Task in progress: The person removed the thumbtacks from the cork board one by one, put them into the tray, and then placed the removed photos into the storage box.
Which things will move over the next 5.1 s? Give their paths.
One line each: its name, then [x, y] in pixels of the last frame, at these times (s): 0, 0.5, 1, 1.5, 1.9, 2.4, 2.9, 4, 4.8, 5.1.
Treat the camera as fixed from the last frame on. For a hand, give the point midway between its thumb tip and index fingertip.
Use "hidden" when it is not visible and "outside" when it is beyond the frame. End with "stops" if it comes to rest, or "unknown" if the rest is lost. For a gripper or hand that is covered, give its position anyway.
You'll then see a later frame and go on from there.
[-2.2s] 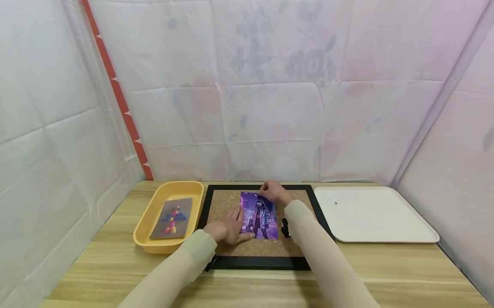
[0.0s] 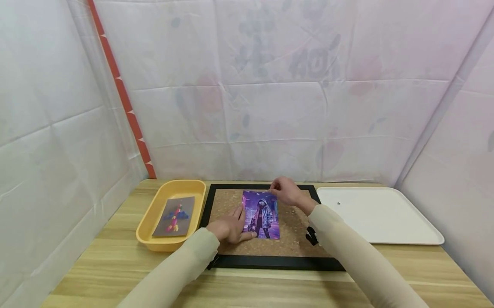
small metal thumbtack: [269, 191] [273, 190] [279, 189] [284, 190] [288, 191] [292, 190] [295, 190] [307, 191] [315, 192] [316, 193]
right hand: [275, 192] [278, 192] [285, 192] [290, 192] [295, 193] [299, 193] [301, 192] [314, 194] [321, 195] [323, 196]

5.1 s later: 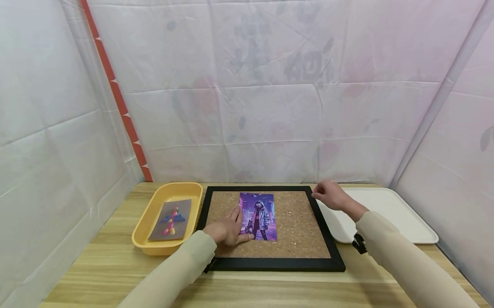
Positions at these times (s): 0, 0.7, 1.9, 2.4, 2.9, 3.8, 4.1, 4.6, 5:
small metal thumbtack: [313, 194] [317, 197] [323, 202] [324, 204] [326, 208] stops
right hand: [319, 197] [324, 200] [330, 205] [332, 207] [335, 209] [337, 211] [337, 212] [338, 213] [336, 205]

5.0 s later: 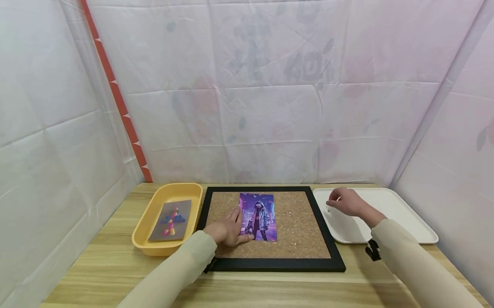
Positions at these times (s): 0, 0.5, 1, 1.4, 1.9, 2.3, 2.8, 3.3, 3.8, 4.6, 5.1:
right hand: [336, 205] [327, 200] [316, 199] [308, 198] [300, 201] [294, 203] [288, 205] [283, 207] [282, 208] stops

